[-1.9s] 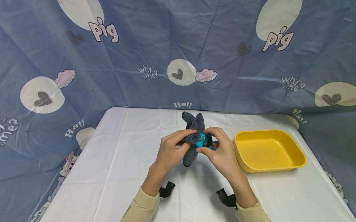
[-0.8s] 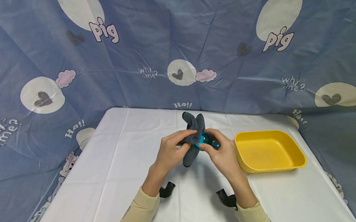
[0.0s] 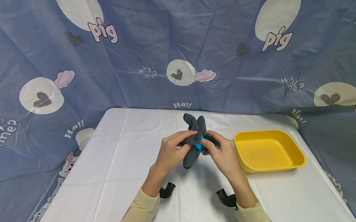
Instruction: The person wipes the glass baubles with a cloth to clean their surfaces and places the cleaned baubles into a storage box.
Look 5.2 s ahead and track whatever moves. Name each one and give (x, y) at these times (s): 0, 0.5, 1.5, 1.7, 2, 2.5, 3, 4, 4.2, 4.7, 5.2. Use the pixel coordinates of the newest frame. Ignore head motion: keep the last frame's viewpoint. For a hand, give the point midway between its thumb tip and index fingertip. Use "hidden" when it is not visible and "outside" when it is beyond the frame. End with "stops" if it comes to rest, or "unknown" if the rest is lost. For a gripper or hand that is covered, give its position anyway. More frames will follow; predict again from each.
right hand: (198, 136) (197, 136) (194, 139) (193, 140) (193, 140) (193, 144) (194, 146) (193, 145) (193, 144) (192, 143) (192, 141)

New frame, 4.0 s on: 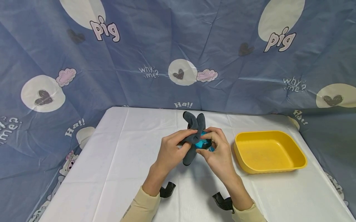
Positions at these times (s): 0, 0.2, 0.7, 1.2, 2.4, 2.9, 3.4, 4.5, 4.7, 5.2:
right hand: (194, 145) (194, 144) (194, 143) (193, 141) (196, 136) (197, 136) (197, 136) (194, 139) stops

